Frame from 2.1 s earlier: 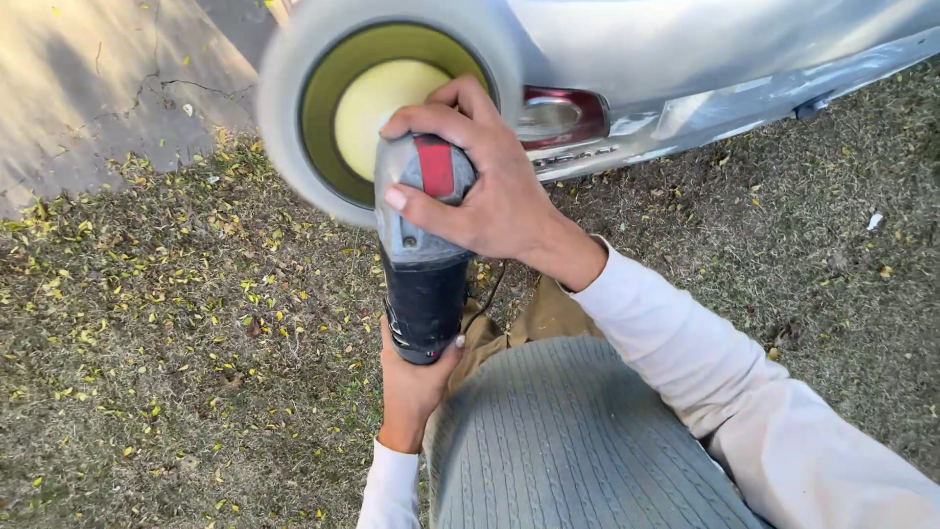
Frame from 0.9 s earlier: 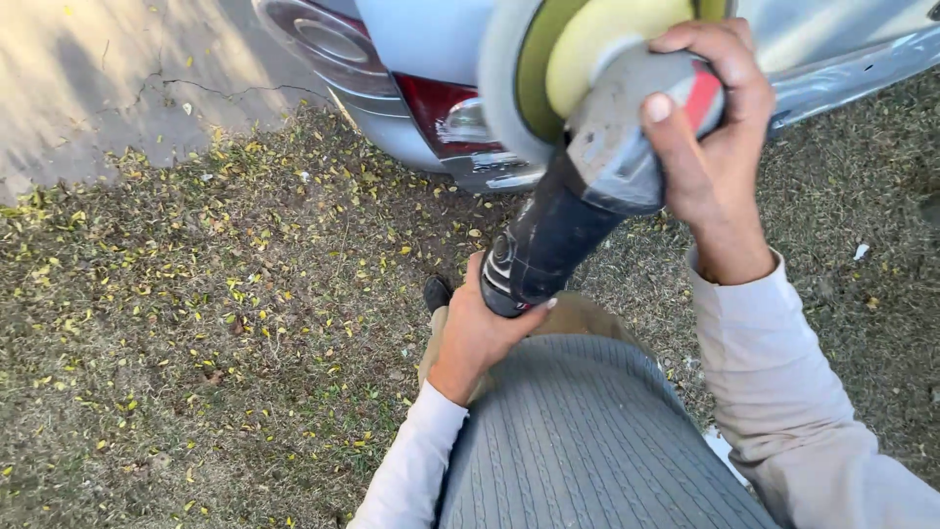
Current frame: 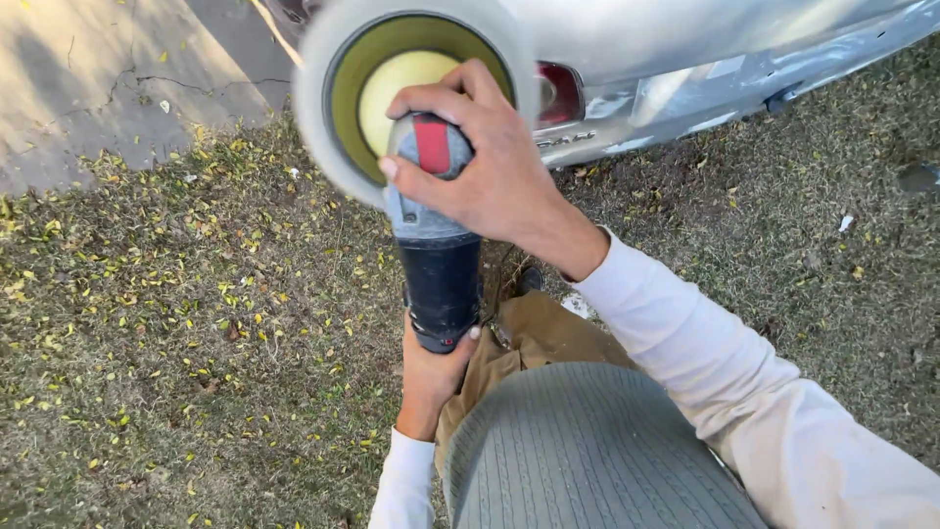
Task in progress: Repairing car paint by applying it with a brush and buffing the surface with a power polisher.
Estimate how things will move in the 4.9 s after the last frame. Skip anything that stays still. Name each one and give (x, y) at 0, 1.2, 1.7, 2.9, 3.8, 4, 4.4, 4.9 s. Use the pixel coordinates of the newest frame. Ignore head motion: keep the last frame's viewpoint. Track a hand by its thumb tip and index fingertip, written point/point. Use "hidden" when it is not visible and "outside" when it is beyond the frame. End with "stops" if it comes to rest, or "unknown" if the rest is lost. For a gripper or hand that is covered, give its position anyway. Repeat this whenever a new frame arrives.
power polisher with white and yellow pad: (426, 184) (480, 215) (536, 237) (413, 202) (331, 221) (366, 234) (520, 247) (508, 239)
left hand: (472, 336)/(439, 300) (509, 357)/(468, 326) (521, 362)/(487, 327) (440, 321)/(396, 290) (343, 333)/(288, 291) (362, 348)/(310, 301) (453, 337)/(412, 294) (473, 345)/(421, 308)
right hand: (397, 171)/(394, 116) (484, 218)/(472, 165) (551, 233)/(550, 193) (401, 228)/(412, 167) (362, 290)/(359, 211) (399, 304)/(396, 227) (587, 277)/(579, 218) (584, 305)/(574, 223)

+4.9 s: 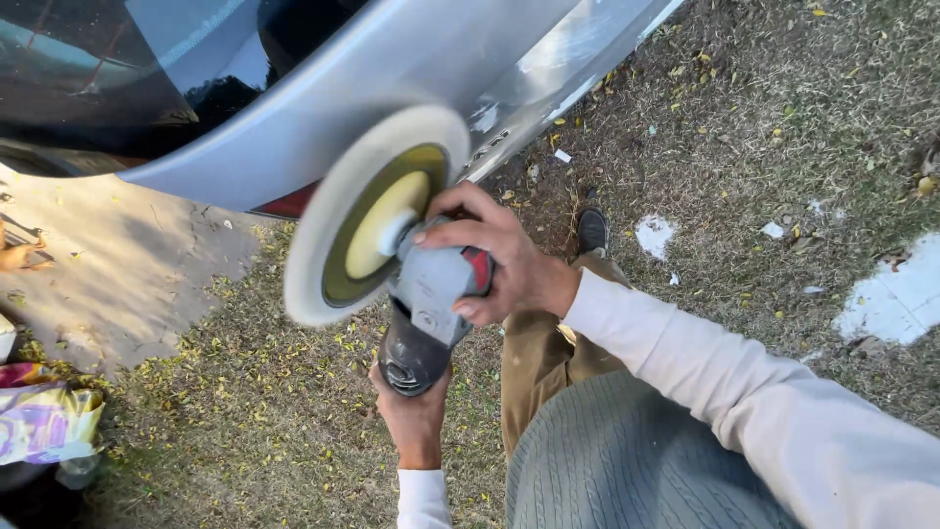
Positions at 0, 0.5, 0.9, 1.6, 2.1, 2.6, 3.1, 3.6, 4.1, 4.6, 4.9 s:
power polisher with white and yellow pad: (414, 264) (519, 228) (510, 234) (501, 233) (494, 244) (458, 271) (564, 193) (493, 232) (547, 212) (535, 246) (653, 196)
left hand: (451, 365)/(392, 348) (526, 354)/(472, 336) (569, 356)/(515, 339) (580, 345)/(533, 328) (564, 348)/(520, 333) (557, 362)/(519, 352) (633, 311)/(594, 292) (602, 325)/(556, 308) (632, 330)/(591, 303) (640, 350)/(602, 325) (701, 341)/(661, 312)
right hand: (454, 316)/(418, 241) (552, 218)/(535, 177) (518, 237)/(496, 189) (486, 239)/(471, 195) (479, 259)/(462, 214) (437, 289)/(420, 255) (548, 194)/(541, 158) (471, 245)/(451, 215) (521, 230)/(509, 195) (506, 260)/(491, 232) (654, 181)/(639, 152)

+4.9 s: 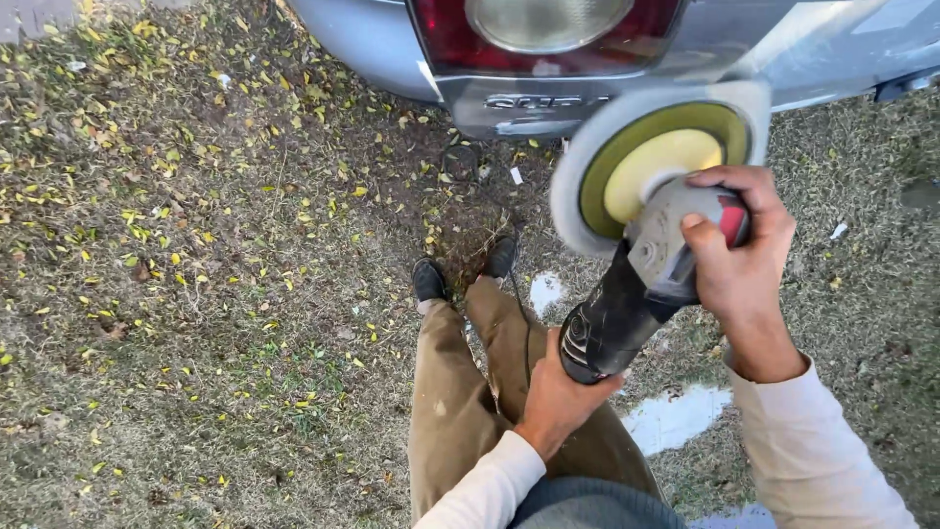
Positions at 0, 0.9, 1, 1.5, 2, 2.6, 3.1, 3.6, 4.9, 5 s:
power polisher with white and yellow pad: (658, 232) (546, 210) (623, 220) (452, 220) (543, 179) (382, 165) (341, 145) (358, 114) (464, 104) (482, 103)
left hand: (618, 381)/(581, 338) (570, 358)/(528, 323) (590, 363)/(553, 320) (488, 359)/(433, 310) (533, 335)/(494, 296) (434, 317)/(388, 286) (394, 308)/(348, 280) (402, 279)/(343, 238) (440, 282)/(382, 248) (451, 279)/(395, 241)
right hand: (693, 224)/(697, 187) (555, 227)/(558, 178) (646, 229)/(655, 182) (445, 250)/(444, 186) (544, 192)/(560, 141) (369, 179)/(358, 117) (320, 141)/(318, 81) (350, 116)/(350, 49) (538, 103)/(532, 38) (567, 99)/(560, 38)

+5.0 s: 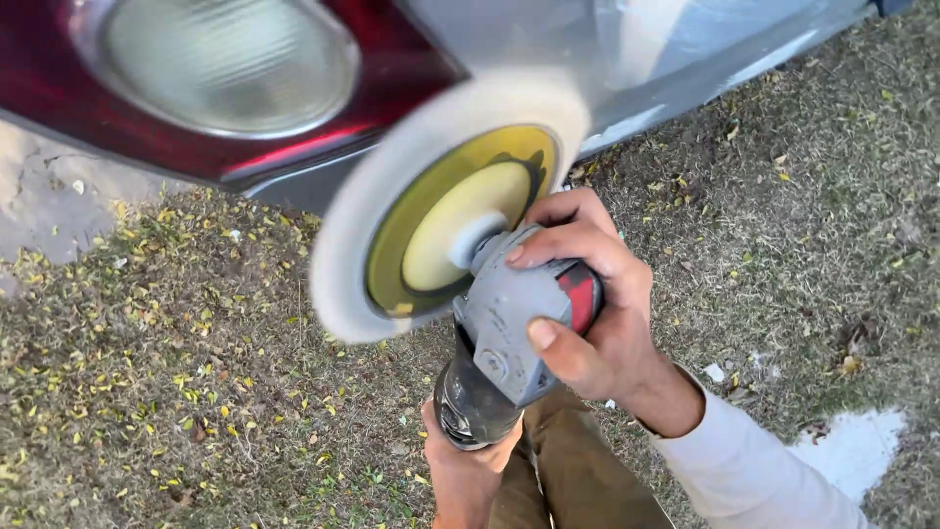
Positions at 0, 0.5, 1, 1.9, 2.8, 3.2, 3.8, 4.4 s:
power polisher with white and yellow pad: (488, 276) (552, 303) (327, 366) (555, 301) (639, 286) (414, 374) (416, 413) (621, 357)
left hand: (517, 422)/(456, 393) (548, 465)/(496, 430) (480, 527)/(443, 524) (581, 465)/(524, 430) (543, 407)/(497, 363) (357, 467)/(309, 414) (301, 499)/(247, 455) (469, 478)/(432, 427)
right hand: (527, 333)/(512, 261) (610, 317)/(590, 266) (467, 476)/(414, 393) (589, 341)/(583, 284) (699, 303)/(704, 243) (432, 405)/(441, 353) (480, 433)/(480, 372) (716, 376)/(682, 311)

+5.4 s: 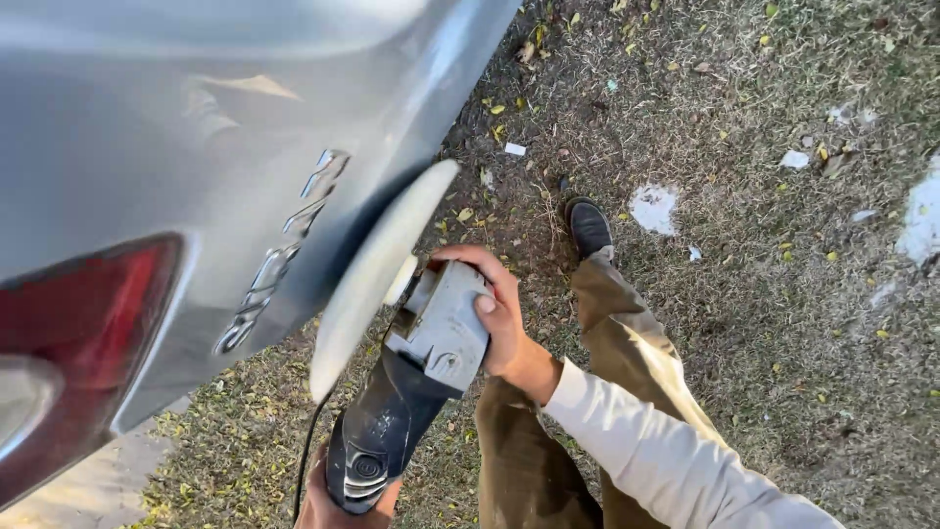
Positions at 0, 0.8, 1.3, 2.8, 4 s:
power polisher with white and yellow pad: (411, 331) (455, 163) (378, 283) (491, 201) (476, 170)
left hand: (400, 478)/(332, 449) (484, 360)/(409, 334) (383, 421)/(323, 393) (467, 368)/(412, 344) (552, 369)/(494, 342)
right hand: (480, 302)/(437, 256) (512, 100)/(454, 60) (401, 267)/(391, 214) (522, 157)/(497, 122) (490, 101)/(453, 70)

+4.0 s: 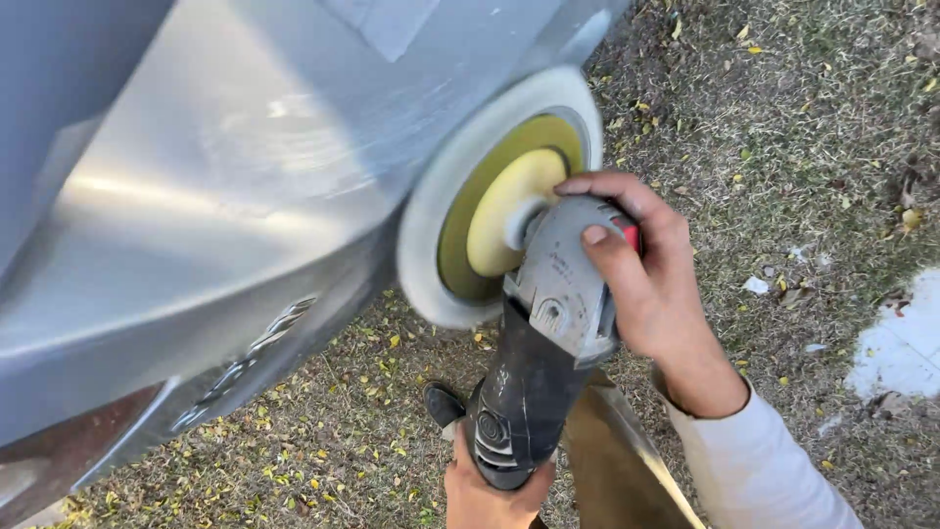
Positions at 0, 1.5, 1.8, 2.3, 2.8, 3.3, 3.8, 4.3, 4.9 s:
power polisher with white and yellow pad: (540, 264) (558, 256) (583, 203) (626, 201) (621, 255) (781, 154) outside (813, 174) outside
left hand: (541, 463)/(492, 410) (604, 442)/(508, 408) (622, 414)/(526, 379) (660, 378)/(572, 361) (717, 338)/(639, 351) (909, 260)/(789, 270) outside outside/(851, 260) outside/(863, 217)
right hand: (594, 243)/(565, 191) (657, 215)/(614, 164) (719, 133)/(647, 86) (756, 124)/(690, 88) (742, 223)/(684, 184) (939, 124)/(885, 64) outside (913, 183)/(873, 125) outside

